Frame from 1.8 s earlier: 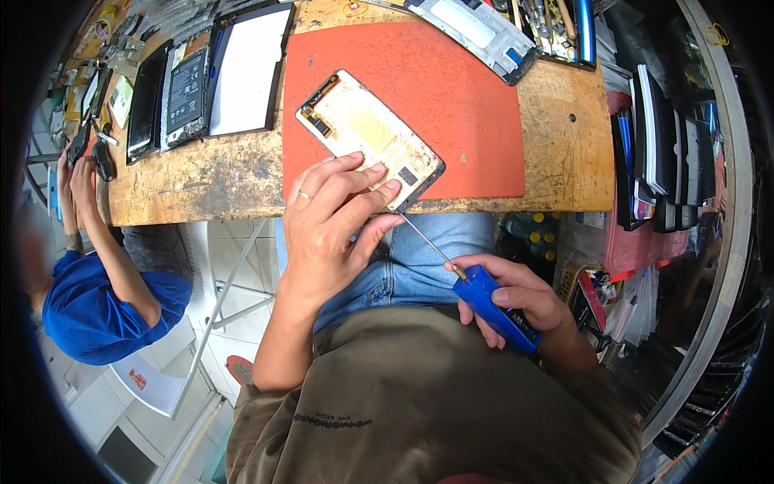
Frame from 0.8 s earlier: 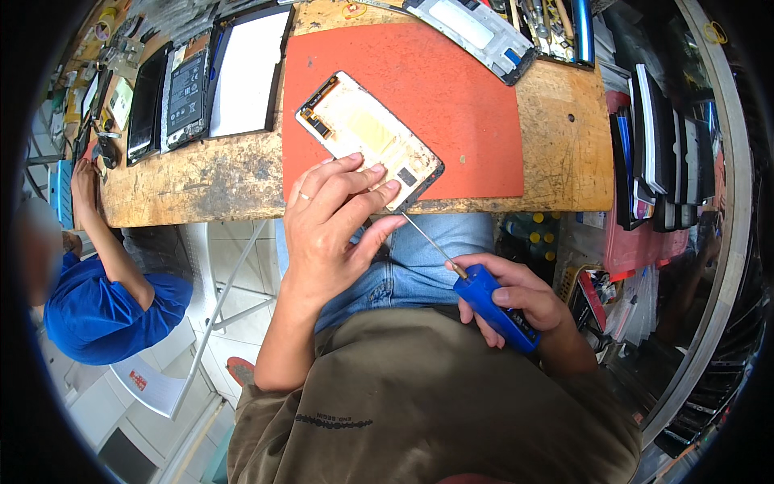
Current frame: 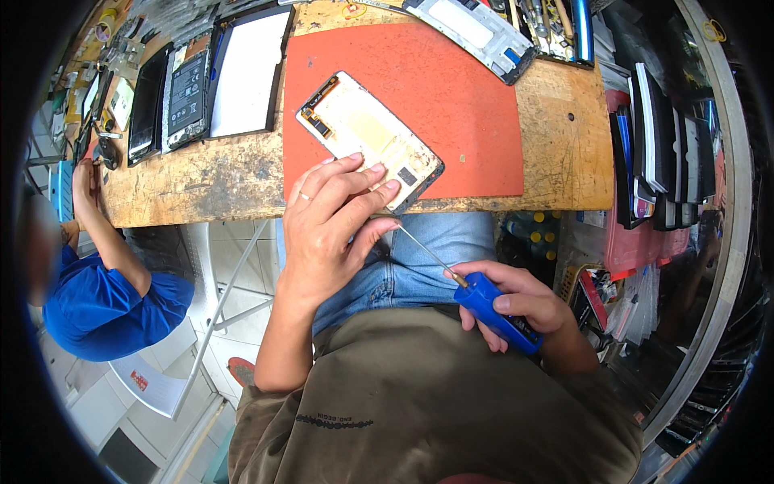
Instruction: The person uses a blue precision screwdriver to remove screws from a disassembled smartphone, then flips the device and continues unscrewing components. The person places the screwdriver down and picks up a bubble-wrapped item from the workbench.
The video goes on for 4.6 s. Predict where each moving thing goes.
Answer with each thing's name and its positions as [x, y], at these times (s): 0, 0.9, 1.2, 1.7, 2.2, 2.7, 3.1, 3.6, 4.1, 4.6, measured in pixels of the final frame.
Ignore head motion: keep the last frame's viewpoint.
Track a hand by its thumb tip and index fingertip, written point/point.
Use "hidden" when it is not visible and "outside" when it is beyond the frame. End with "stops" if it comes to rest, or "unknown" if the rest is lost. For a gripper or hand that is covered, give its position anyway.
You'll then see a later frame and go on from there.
blue electric screwdriver tool: [492, 310] [491, 302] [489, 303] [490, 300] [488, 301] [498, 300] [500, 296] [502, 292] [504, 291] [506, 287]
left hand: [396, 228]/[392, 186] [381, 219]/[392, 191] [394, 223]/[393, 189] [394, 221]/[376, 198] [397, 221]/[377, 191] [404, 216]/[388, 184] [410, 213]/[395, 177] [414, 206]/[390, 184] [419, 203]/[385, 202] [429, 201]/[388, 201]
right hand: [497, 301]/[453, 269] [491, 294]/[451, 259] [491, 297]/[450, 262] [493, 290]/[451, 256] [491, 290]/[449, 258] [501, 288]/[459, 255] [507, 283]/[464, 252] [511, 278]/[468, 245] [512, 275]/[470, 243] [514, 271]/[473, 238]

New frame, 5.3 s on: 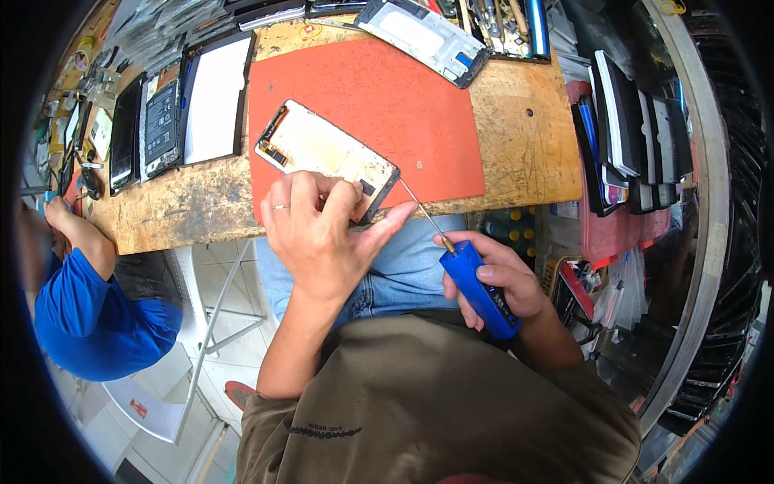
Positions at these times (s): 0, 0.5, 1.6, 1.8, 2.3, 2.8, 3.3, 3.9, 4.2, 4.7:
blue electric screwdriver tool: [475, 284] [464, 286] [435, 287] [441, 289] [463, 284] [444, 290] [396, 329] [411, 374] [420, 321] [385, 314]
copper-backed phone screen panel: [327, 161] [326, 161] [323, 161] [322, 159] [309, 163] [341, 167] [323, 167] stops
left hand: [397, 208]/[353, 214] [397, 208]/[355, 203] [383, 212]/[354, 203] [367, 216]/[350, 196] [324, 234]/[312, 209] [331, 238]/[322, 189] [289, 259]/[300, 260] [135, 311]/[173, 311] [235, 243]/[226, 250] [298, 228]/[266, 222]
right hand: [482, 268]/[441, 238] [470, 268]/[431, 236] [445, 266]/[408, 231] [449, 264]/[408, 232] [476, 263]/[434, 224] [445, 283]/[416, 234] [386, 341]/[354, 291] [408, 384]/[358, 338] [415, 316]/[381, 272] [377, 305]/[352, 267]

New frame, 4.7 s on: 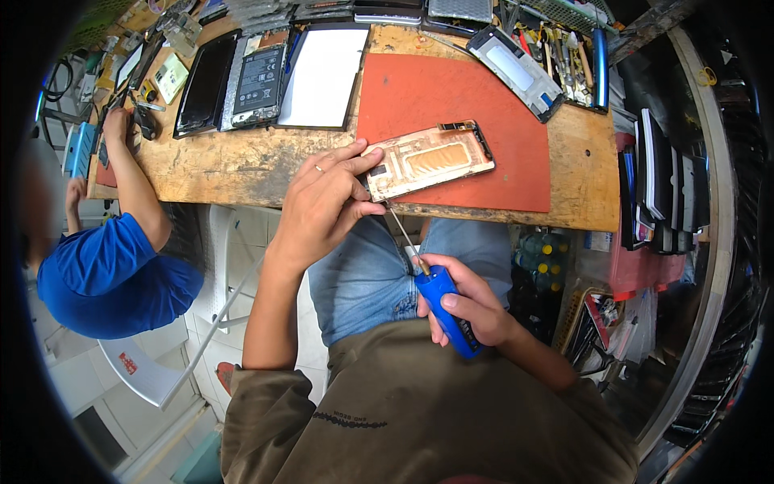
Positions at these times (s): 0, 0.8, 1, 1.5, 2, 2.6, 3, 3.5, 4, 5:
right hand: [442, 296]/[418, 260] [441, 302]/[417, 265] [442, 302]/[418, 264] [444, 302]/[420, 264] [447, 302]/[423, 265] [446, 300]/[422, 262] [461, 290]/[439, 252] [452, 296]/[429, 259] stops

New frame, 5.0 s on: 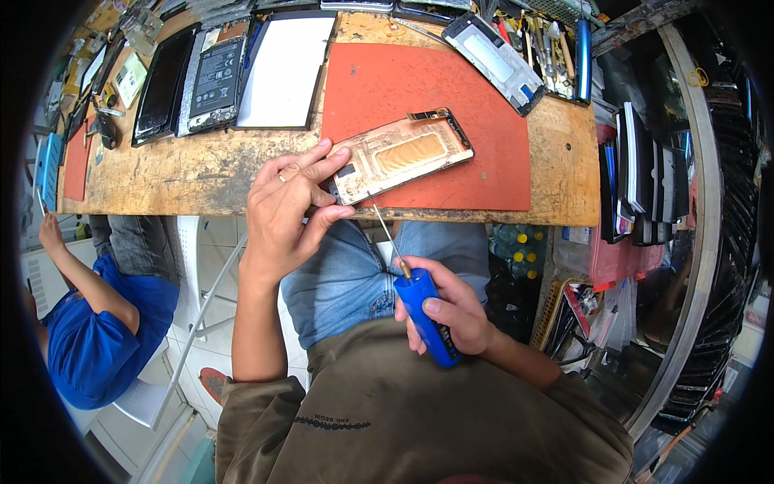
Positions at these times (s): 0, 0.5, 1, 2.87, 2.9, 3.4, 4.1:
blue electric screwdriver tool: [426, 313] [428, 311] [447, 301] [465, 296] [465, 296] [465, 293] [449, 313]
left hand: [352, 210]/[317, 206] [350, 209]/[316, 205] [348, 207]/[317, 206] [341, 207]/[311, 208] [341, 209]/[311, 210] [341, 206]/[310, 205] [327, 219]/[305, 219]
right hand: [425, 302]/[398, 261] [428, 301]/[402, 259] [453, 286]/[425, 245] [478, 274]/[447, 237] [478, 276]/[447, 238] [477, 275]/[448, 236] [449, 312]/[425, 264]

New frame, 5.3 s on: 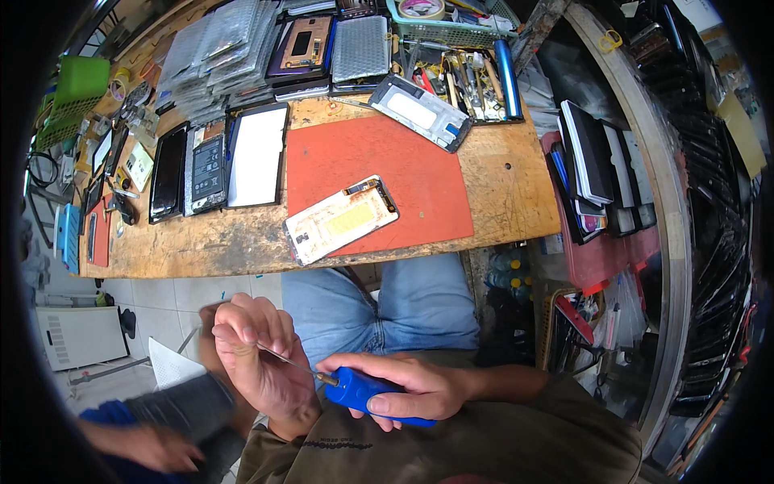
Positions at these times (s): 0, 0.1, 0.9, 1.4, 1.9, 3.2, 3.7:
blue electric screwdriver tool: [369, 394] [365, 397] [434, 304] [445, 316] [418, 332] [406, 346] [408, 346]
left hand: [222, 323]/[247, 339] [211, 325]/[239, 343] [161, 318]/[175, 321] [264, 247]/[264, 235] [338, 273]/[337, 234] [346, 271]/[338, 237] unknown
right hand: [367, 406]/[321, 358] [363, 408]/[316, 361] [435, 293]/[415, 246] [445, 306]/[425, 264] [416, 328]/[393, 293] [404, 341]/[384, 307] [406, 341]/[386, 307]

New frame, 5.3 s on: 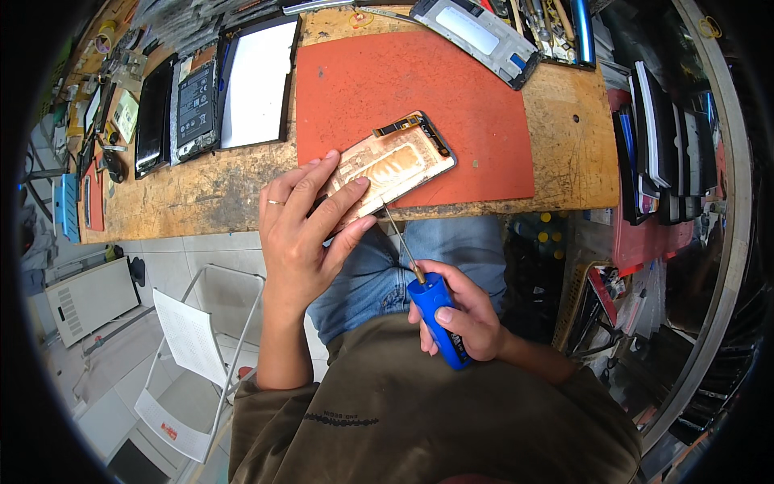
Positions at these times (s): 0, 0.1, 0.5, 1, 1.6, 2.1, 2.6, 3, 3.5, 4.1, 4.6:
blue electric screwdriver tool: hidden hidden [446, 310] [449, 308] [450, 308] [452, 306] [454, 306] [451, 308] [451, 307] [461, 310] [462, 309]

